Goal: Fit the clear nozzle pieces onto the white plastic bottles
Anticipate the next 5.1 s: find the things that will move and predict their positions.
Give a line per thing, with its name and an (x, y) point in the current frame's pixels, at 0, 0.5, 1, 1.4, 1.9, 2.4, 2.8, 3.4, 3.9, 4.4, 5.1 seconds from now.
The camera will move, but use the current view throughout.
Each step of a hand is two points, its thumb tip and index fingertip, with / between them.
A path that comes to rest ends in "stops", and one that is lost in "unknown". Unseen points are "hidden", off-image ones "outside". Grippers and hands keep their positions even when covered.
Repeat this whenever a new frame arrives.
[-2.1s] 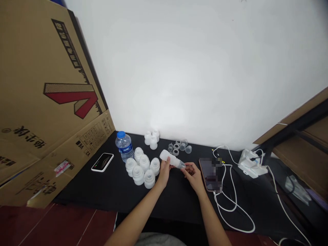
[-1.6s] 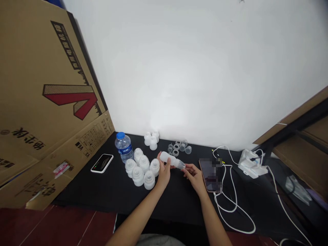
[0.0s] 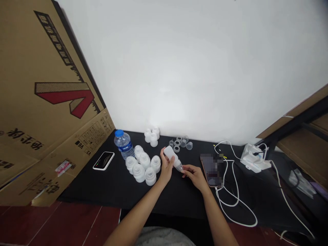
white plastic bottle: (172, 156) (179, 154) (191, 166) (179, 155) (155, 152) stops
clear nozzle cap: (180, 167) (191, 159) (204, 162) (184, 149) (155, 149) stops
clear plastic collar ring: (176, 149) (176, 149) (176, 149) (176, 149) (176, 149) (174, 149) (176, 154) (177, 160) (178, 163) (175, 158) (175, 155)
clear nozzle tip: hidden hidden hidden hidden hidden hidden (178, 151) (181, 156) (187, 152) (185, 154) (181, 155)
left hand: (173, 155)/(165, 147) (177, 158)/(172, 153) (182, 164)/(182, 173) (187, 177)/(188, 178) (187, 178)/(188, 178) (187, 178)/(186, 181) (184, 172)/(183, 178) (180, 162)/(178, 153) (180, 159)/(178, 159) (174, 155)/(173, 153) (174, 155)/(174, 151)
right hand: (182, 170)/(181, 167) (195, 160)/(191, 158) (197, 162)/(195, 163) (178, 156)/(184, 156) (159, 159)/(158, 155) (170, 150)/(171, 149) (177, 150)/(177, 152) (180, 152)/(181, 158) (190, 146)/(188, 152) (188, 147)/(184, 150) (181, 154)/(182, 150)

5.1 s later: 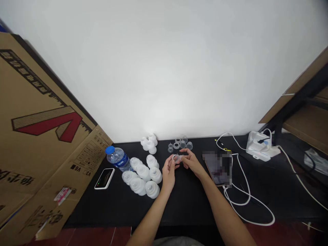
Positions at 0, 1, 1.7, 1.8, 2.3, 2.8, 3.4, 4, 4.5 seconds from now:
clear plastic collar ring: (176, 159) (177, 159) (177, 163) (177, 163) (177, 162) (176, 163) (177, 161) (180, 174) hidden
clear nozzle tip: (180, 158) (178, 158) (178, 161) (178, 161) (178, 159) (178, 161) (180, 158) (186, 174) hidden
left hand: (173, 160)/(173, 155) (176, 161)/(176, 156) (181, 169)/(178, 159) (181, 169)/(179, 159) (177, 162)/(176, 158) (175, 162)/(175, 158) (178, 162)/(177, 158) (179, 165)/(184, 175) (187, 174)/(189, 179)
right hand: (180, 157)/(181, 152) (179, 160)/(179, 156) (180, 161)/(181, 161) (181, 161)/(181, 161) (179, 163)/(180, 161) (178, 156)/(180, 160) (182, 151)/(183, 158) (174, 149)/(176, 154) (159, 153)/(151, 142)

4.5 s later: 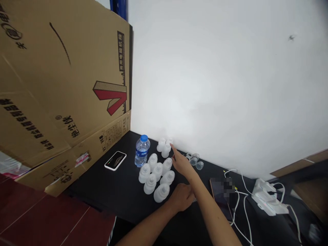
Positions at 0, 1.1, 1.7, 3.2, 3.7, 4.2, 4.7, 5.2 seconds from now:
white plastic bottle: (166, 151) (207, 175) (200, 173) (198, 174) (195, 172) (198, 172) stops
clear nozzle tip: hidden (193, 183) (187, 178) hidden hidden hidden hidden hidden
left hand: (197, 193)/(196, 199) (193, 179)/(190, 175) (189, 173)/(185, 173) (191, 177)/(188, 179) (190, 175)/(187, 174) (192, 179)/(185, 170) (195, 182)/(189, 176) (194, 179)/(191, 182)
right hand: (173, 159)/(170, 146) (216, 167)/(209, 162) (203, 169)/(201, 167) (209, 170)/(205, 165) (209, 167)/(199, 162) (204, 167)/(200, 166) stops

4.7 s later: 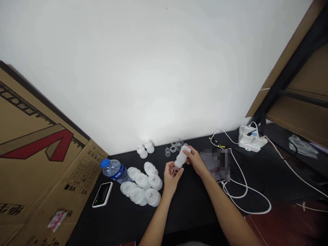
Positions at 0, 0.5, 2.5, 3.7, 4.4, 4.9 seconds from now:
white plastic bottle: (182, 156) (183, 156) (174, 160) (173, 161) (162, 172) (162, 172)
clear plastic collar ring: (177, 165) (178, 165) (174, 167) (173, 159) (161, 169) (161, 169)
clear nozzle tip: hidden hidden hidden (172, 157) (160, 168) (160, 168)
left hand: (180, 167)/(176, 164) (178, 165)/(180, 168) (170, 168)/(169, 161) (194, 187)/(192, 188) stops
right hand: (183, 150)/(183, 149) (183, 150)/(182, 148) (174, 170)/(176, 165) (174, 168)/(178, 166) (168, 155)/(166, 157) (166, 147)/(161, 144)

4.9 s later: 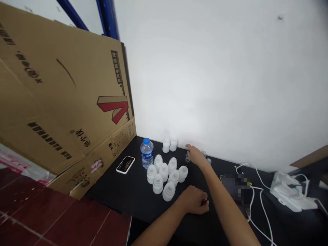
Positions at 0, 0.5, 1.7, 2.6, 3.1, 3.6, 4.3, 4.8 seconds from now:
clear plastic collar ring: hidden (194, 160) (198, 171) (198, 186) (200, 175) (200, 175) (200, 170) (200, 169)
clear nozzle tip: hidden hidden (198, 163) (200, 170) (201, 165) (207, 161) (201, 167) (202, 168)
left hand: (207, 206)/(202, 206) (206, 204)/(203, 206) (205, 200)/(204, 204) (200, 187)/(202, 175) (198, 167)/(201, 171) (198, 168)/(199, 169) (200, 168)/(200, 166) (203, 171)/(199, 165)
right hand: (189, 153)/(185, 148) (198, 161)/(195, 161) (203, 163)/(201, 165) (201, 165)/(200, 166) (200, 165)/(201, 165) (208, 161)/(205, 158) (201, 165)/(199, 164) (204, 162)/(198, 161)

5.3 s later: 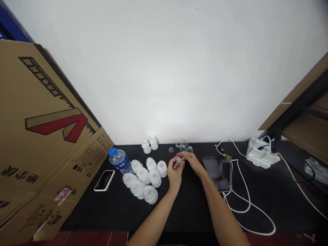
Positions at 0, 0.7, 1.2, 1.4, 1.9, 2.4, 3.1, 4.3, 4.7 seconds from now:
white plastic bottle: (154, 143) (154, 143) (154, 143) (154, 143) (154, 143) (154, 143) (153, 145) (186, 159) (183, 162)
clear nozzle tip: (180, 159) (180, 160) (179, 161) (177, 161) (185, 160) (183, 159) hidden (175, 157) (173, 157)
left hand: (184, 162)/(178, 156) (183, 162)/(178, 157) (184, 163)/(178, 158) (180, 161)/(175, 157) (188, 163)/(182, 160) (185, 160)/(180, 161) (183, 162)/(179, 156) (174, 158)/(176, 157) (175, 158)/(175, 157)
right hand: (183, 152)/(177, 156) (180, 154)/(176, 156) (180, 155)/(174, 156) (178, 157)/(173, 156) (188, 146)/(181, 155) (192, 146)/(188, 151) (157, 149)/(153, 140) (181, 158)/(182, 152) (179, 166)/(181, 159)

